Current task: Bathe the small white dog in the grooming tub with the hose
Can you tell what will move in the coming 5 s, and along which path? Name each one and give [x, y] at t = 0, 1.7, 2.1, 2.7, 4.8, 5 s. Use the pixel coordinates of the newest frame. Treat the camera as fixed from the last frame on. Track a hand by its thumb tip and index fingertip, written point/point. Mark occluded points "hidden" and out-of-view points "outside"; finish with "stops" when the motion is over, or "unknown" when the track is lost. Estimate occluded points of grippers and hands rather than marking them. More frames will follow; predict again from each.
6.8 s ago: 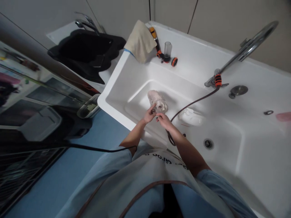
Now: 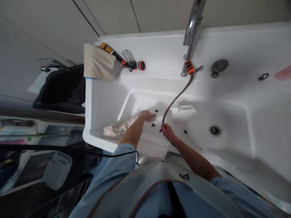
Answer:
dark hose with orange connector: [170, 106] [168, 111] [168, 110] [167, 113] [163, 112] [164, 111]
right hand: [161, 127]/[161, 128] [165, 141]/[164, 141] [163, 139]/[163, 140] [160, 143]/[159, 144] [162, 150]/[159, 150] [156, 143]/[152, 140]

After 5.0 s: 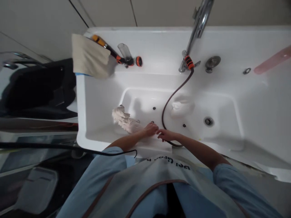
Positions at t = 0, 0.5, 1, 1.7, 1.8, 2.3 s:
small wet white dog: [127, 122] [129, 119] [130, 119] stops
dark hose with orange connector: [165, 106] [168, 101] stops
left hand: [156, 130]/[155, 133] [150, 112]/[152, 114] [152, 113]/[153, 115] [154, 107]/[154, 111] [154, 107]/[154, 111] [154, 106]/[153, 109]
right hand: [160, 138]/[156, 136] [155, 120]/[152, 118] [153, 117]/[150, 117] [154, 116]/[153, 114] stops

